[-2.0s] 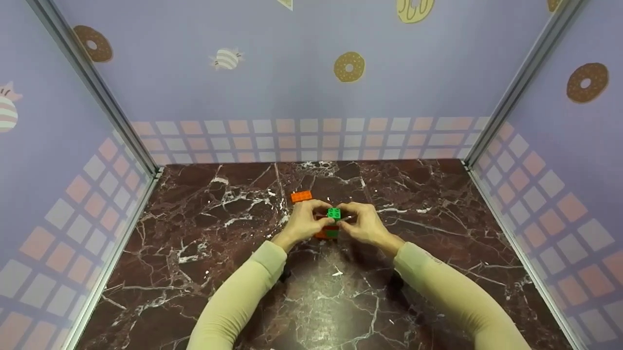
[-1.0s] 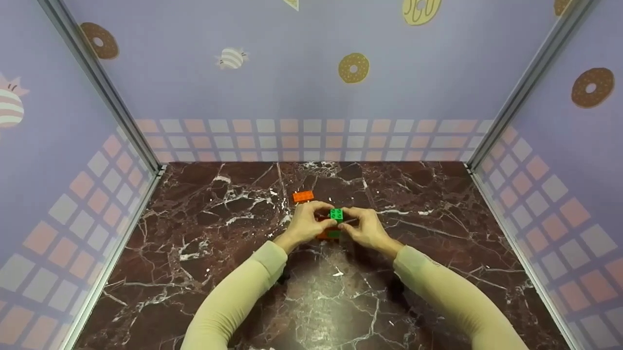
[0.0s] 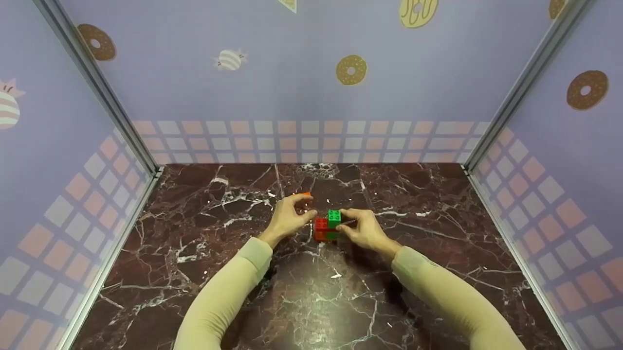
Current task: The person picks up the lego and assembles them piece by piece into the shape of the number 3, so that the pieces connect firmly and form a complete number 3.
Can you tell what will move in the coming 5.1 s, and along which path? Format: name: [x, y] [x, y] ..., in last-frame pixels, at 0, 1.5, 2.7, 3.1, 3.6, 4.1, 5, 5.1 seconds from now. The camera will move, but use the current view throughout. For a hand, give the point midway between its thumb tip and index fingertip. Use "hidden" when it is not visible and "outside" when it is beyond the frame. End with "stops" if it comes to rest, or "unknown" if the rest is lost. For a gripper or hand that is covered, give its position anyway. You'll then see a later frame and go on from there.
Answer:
left hand: [311, 202] [298, 191] [298, 196] [301, 194] [305, 195] [305, 194] [311, 193] [312, 193]

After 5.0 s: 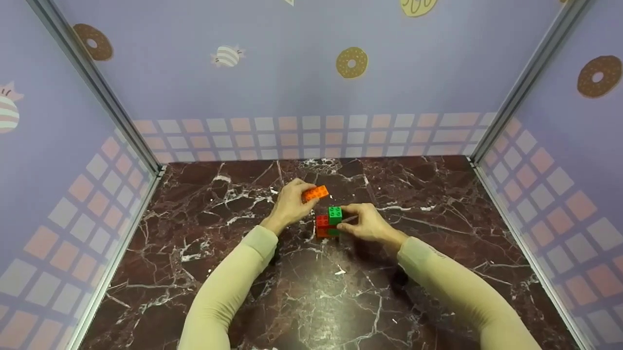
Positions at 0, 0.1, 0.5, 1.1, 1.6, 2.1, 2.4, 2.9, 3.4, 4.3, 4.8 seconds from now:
orange flat lego brick: [314, 193] [315, 193] [321, 195] [328, 201] [329, 206] [330, 209] [329, 209] [328, 210] [329, 210] [329, 211] [331, 205]
left hand: [314, 190] [314, 190] [318, 192] [326, 198] [326, 203] [327, 205] [327, 206] [327, 207] [324, 207] [315, 211] [317, 208]
right hand: [334, 215] [333, 214] [336, 202] [335, 197] [336, 204] [336, 206] [336, 207] [336, 207] [336, 208] [335, 213] [335, 213]

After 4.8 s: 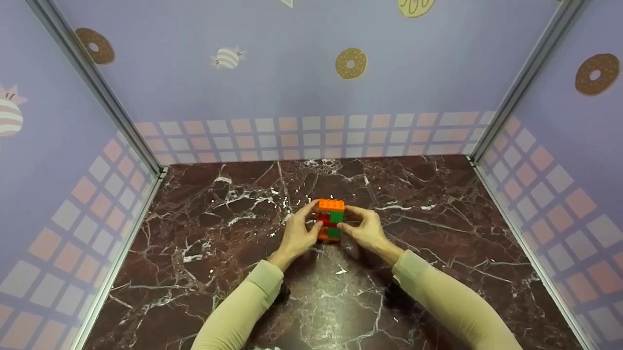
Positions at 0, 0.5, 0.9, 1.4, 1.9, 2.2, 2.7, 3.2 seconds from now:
orange flat lego brick: [332, 205] [333, 200] [333, 195] stops
green, red and orange lego assembly: [331, 224] [332, 222] [334, 217] [335, 211] stops
left hand: [317, 208] [319, 205] [320, 200] stops
right hand: [335, 213] [337, 212] [340, 203] [342, 196] [340, 193] stops

